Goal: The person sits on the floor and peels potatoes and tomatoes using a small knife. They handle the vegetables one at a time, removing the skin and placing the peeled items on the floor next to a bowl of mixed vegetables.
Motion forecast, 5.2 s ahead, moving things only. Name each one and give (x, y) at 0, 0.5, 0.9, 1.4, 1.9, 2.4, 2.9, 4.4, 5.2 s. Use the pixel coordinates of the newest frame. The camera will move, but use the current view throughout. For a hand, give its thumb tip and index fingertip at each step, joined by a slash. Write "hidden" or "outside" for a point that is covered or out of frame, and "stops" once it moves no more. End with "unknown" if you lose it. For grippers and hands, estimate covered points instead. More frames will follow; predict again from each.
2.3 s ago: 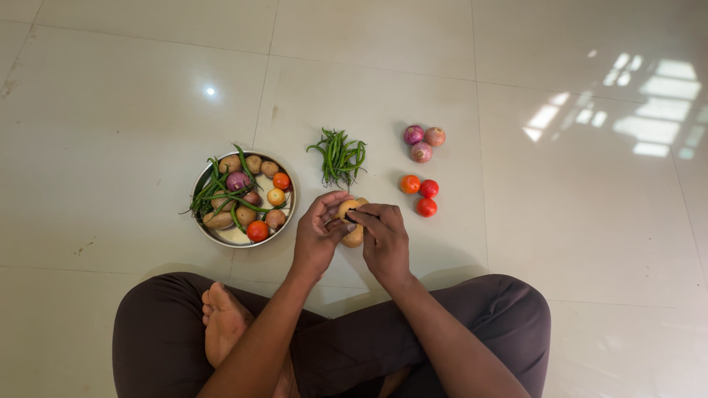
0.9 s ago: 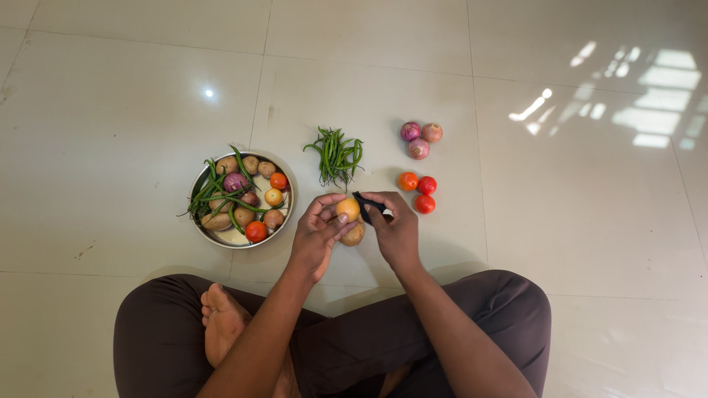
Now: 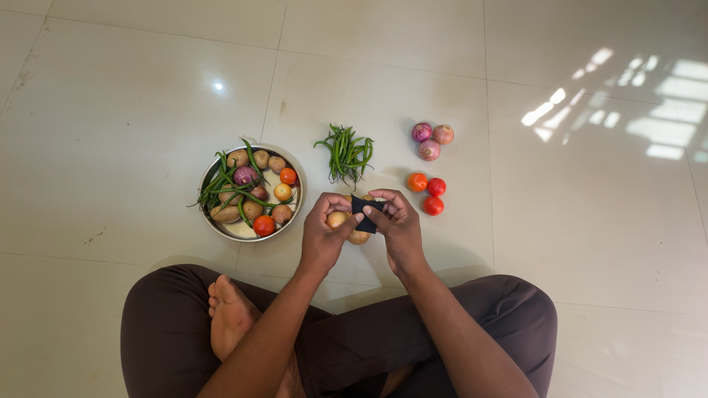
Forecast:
small yellow tomato: (337, 220) (337, 221) (343, 222) (361, 210) (356, 208) stops
small black cloth piece: (366, 213) (367, 215) (368, 212) (384, 207) (368, 209) (363, 214) (362, 213) (368, 211) (379, 201)
right hand: (368, 209)/(370, 195) (367, 209)/(365, 195) (370, 207)/(364, 199) (379, 203)/(378, 192) (377, 211)/(367, 196) (373, 218)/(362, 205) (373, 216)/(361, 203) (367, 221)/(354, 209) (382, 207)/(376, 191)

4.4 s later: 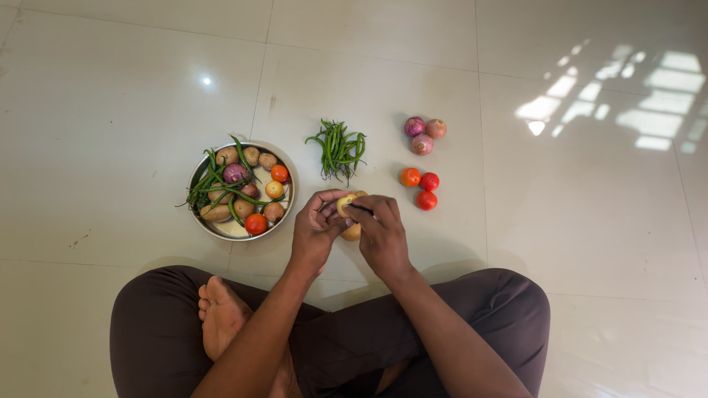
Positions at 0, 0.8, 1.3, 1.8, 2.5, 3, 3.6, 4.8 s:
small black cloth piece: (362, 209) (373, 199) (370, 205) (365, 208) (369, 210) (354, 218) (357, 215) (364, 212)
right hand: (361, 219)/(348, 207) (376, 205)/(370, 188) (371, 208)/(363, 190) (374, 210)/(358, 196) (367, 221)/(352, 209) (362, 221)/(350, 207) (366, 219)/(352, 204) (369, 215)/(355, 199)

